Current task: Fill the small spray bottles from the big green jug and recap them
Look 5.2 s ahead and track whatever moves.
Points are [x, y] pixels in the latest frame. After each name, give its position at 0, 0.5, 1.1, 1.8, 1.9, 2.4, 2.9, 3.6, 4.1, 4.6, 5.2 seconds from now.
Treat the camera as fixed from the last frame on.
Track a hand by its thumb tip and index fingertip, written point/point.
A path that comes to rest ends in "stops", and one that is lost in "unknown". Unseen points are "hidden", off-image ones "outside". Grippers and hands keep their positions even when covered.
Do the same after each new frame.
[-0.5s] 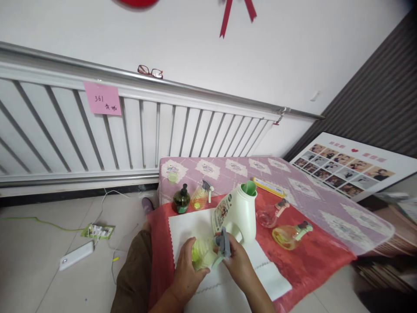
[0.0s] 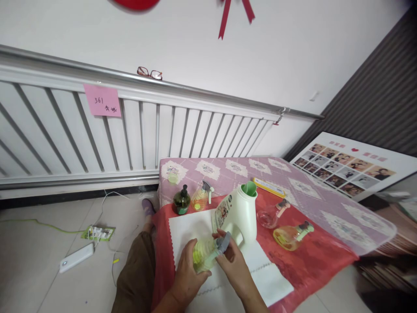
right hand: [214, 249]/[217, 231] [213, 245]/[214, 236] [219, 247]/[216, 235] [216, 249]/[216, 235] [216, 249]/[215, 237] [211, 247]/[216, 238] [210, 246]/[217, 240] [211, 248]/[216, 240] [238, 254]/[242, 246] [224, 250]/[217, 247] [220, 247]/[221, 248]

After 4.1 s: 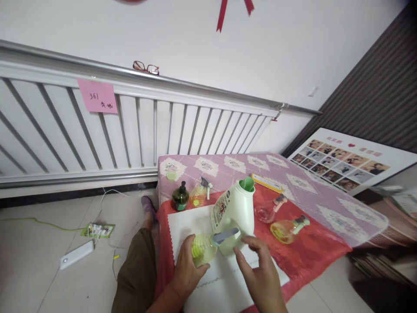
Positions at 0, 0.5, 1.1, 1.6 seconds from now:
right hand: [236, 247]/[240, 240] [222, 244]/[215, 241] [218, 242]/[219, 243] [218, 246]/[220, 241]

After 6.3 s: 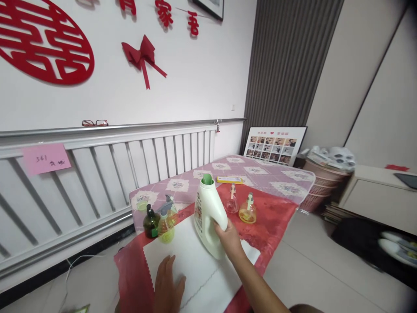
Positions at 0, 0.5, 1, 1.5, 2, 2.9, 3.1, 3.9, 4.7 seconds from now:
big pale green jug: [210, 217] [222, 225] [220, 219] stops
yellow translucent spray bottle: [248, 213] [248, 213] [247, 214] [252, 200] [230, 222] [179, 273] stops
grey and green trigger spray head: [250, 200] [250, 200] [250, 201] [262, 188] [238, 208] [179, 258] [179, 258] [182, 253] [182, 249]
left hand: [177, 275]/[172, 258] [176, 276]/[172, 262] [174, 276]/[172, 262] [176, 278]/[172, 260] [175, 276]/[171, 259] [185, 286]/[176, 257] [184, 287]/[176, 257] [184, 284]/[175, 256] [185, 281]/[174, 256]
right hand: [215, 222]/[215, 217] [236, 229]/[234, 226] [250, 200]/[251, 197] [255, 190]/[255, 188] unknown

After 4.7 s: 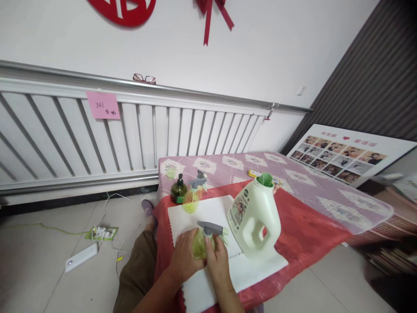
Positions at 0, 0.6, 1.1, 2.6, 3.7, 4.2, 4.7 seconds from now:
grey and green trigger spray head: [212, 229] [215, 227] [234, 218] [352, 236] hidden [278, 226] [278, 226]
right hand: [205, 236]/[204, 231] [206, 234]/[207, 231] [221, 224]/[222, 222] [332, 230]/[325, 235] unknown

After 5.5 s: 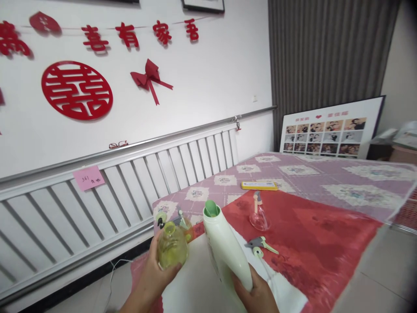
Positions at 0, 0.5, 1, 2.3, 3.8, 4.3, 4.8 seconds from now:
yellow translucent spray bottle: [171, 246] [184, 213] [188, 207] [190, 205] [192, 203] stops
left hand: [176, 260]/[162, 229] [185, 227]/[177, 197] [187, 220]/[185, 192] [183, 215]/[191, 190] [181, 211]/[192, 188] stops

